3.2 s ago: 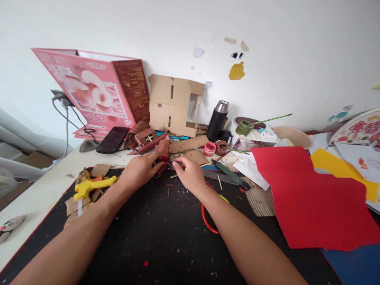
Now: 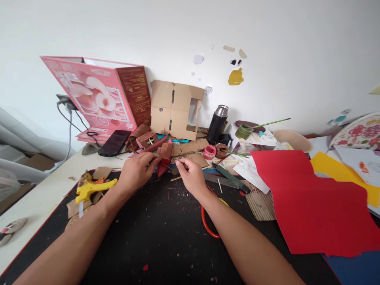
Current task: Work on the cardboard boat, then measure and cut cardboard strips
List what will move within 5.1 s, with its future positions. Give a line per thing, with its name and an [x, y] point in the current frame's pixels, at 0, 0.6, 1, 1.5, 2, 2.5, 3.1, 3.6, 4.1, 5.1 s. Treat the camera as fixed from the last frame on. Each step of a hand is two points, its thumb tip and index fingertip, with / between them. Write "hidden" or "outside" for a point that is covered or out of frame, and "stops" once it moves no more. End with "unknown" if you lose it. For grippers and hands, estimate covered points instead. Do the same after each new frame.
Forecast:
left hand: [159, 158]/[158, 161] [161, 160]/[158, 165] [162, 163]/[161, 168] [166, 170]/[168, 173] [167, 170]/[168, 172] [167, 170]/[167, 172] [163, 165]/[163, 169] [164, 175]/[161, 175] [156, 183]/[156, 184] [141, 171]/[140, 172]

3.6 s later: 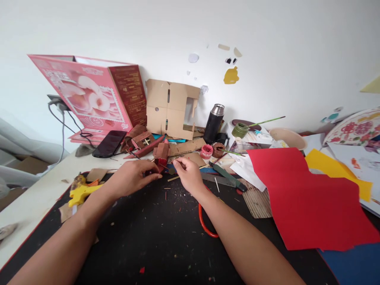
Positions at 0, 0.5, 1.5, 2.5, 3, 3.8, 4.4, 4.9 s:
left hand: [161, 175]/[158, 176] [152, 184]/[153, 184] [137, 172]/[136, 173] [166, 175]/[164, 172] [162, 175]/[163, 172] [165, 175]/[163, 174] [163, 169]/[159, 172] [163, 170]/[170, 167]
right hand: [174, 161]/[171, 165] [172, 162]/[170, 165] [171, 163]/[168, 166] [179, 155]/[175, 159] [179, 155]/[175, 160] [178, 155]/[174, 160] [177, 155]/[175, 161] [168, 167]/[164, 173]

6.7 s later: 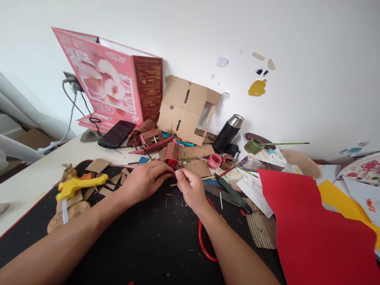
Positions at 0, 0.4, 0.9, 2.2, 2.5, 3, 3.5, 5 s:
left hand: [171, 173]/[172, 173] [170, 176]/[170, 179] [167, 171]/[164, 175] [172, 177]/[174, 179] [171, 177]/[176, 178] [172, 178]/[169, 181] [172, 180]/[164, 182] [166, 170]/[165, 170]
right hand: [176, 170]/[176, 182] [174, 172]/[178, 186] [186, 163]/[179, 175] [187, 164]/[184, 178] [186, 164]/[184, 178] [185, 164]/[182, 177] [185, 164]/[182, 177] [186, 162]/[178, 172]

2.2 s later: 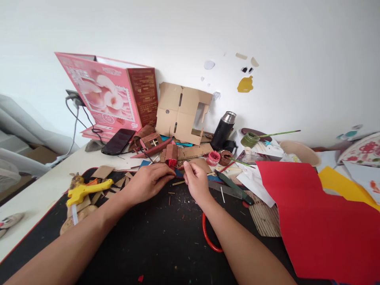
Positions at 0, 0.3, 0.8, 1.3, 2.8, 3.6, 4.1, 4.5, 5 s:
left hand: [172, 174]/[175, 176] [172, 173]/[177, 174] [173, 174]/[170, 178] [173, 175]/[165, 179] [167, 168]/[166, 168] [169, 175]/[170, 175] [168, 195]/[173, 193] [170, 193]/[172, 195] [169, 197]/[169, 199]
right hand: [185, 159]/[185, 174] [185, 160]/[184, 174] [184, 160]/[182, 173] [184, 160]/[183, 173] [185, 159]/[178, 169] [186, 159]/[178, 168] [186, 158]/[178, 168] stops

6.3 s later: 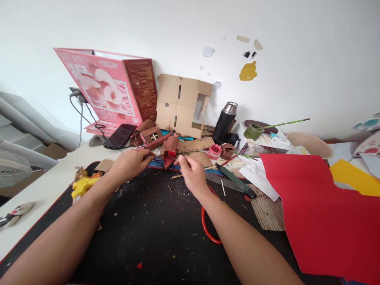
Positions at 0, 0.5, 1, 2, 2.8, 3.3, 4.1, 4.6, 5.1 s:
left hand: [152, 156]/[153, 157] [161, 161]/[160, 163] [162, 165]/[167, 162] [168, 172]/[169, 166] [163, 166]/[163, 165] [164, 168]/[162, 166] [144, 142]/[147, 139] [168, 167]/[162, 164] [166, 163]/[165, 163]
right hand: [179, 155]/[174, 164] [179, 155]/[174, 165] [183, 153]/[177, 163] [186, 151]/[180, 162] [185, 151]/[178, 162] [184, 152]/[178, 163] [191, 152]/[183, 162] [192, 153]/[186, 164] [188, 156]/[181, 166]

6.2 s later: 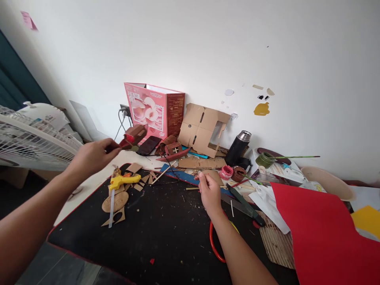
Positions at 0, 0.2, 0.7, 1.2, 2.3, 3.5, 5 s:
red-brown cardboard boat with bright red cabin end: [133, 138] [115, 145] [112, 156] stops
left hand: [121, 147]/[117, 151] [100, 154]/[96, 158] [94, 166]/[91, 169] [93, 166]/[89, 169] [163, 177]/[167, 179] unknown
right hand: [201, 172]/[194, 181] [200, 172]/[194, 181] [197, 173]/[193, 182] [196, 175]/[191, 184] [189, 179]/[187, 187] [200, 180]/[197, 187] [205, 179]/[199, 186]

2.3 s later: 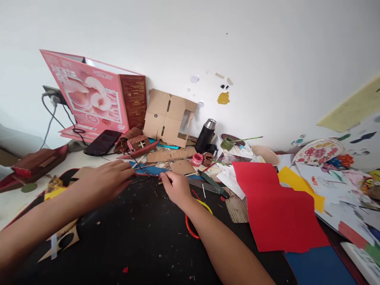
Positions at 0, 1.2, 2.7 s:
right hand: [161, 173]/[159, 182] [173, 173]/[170, 179] [177, 170]/[172, 178]

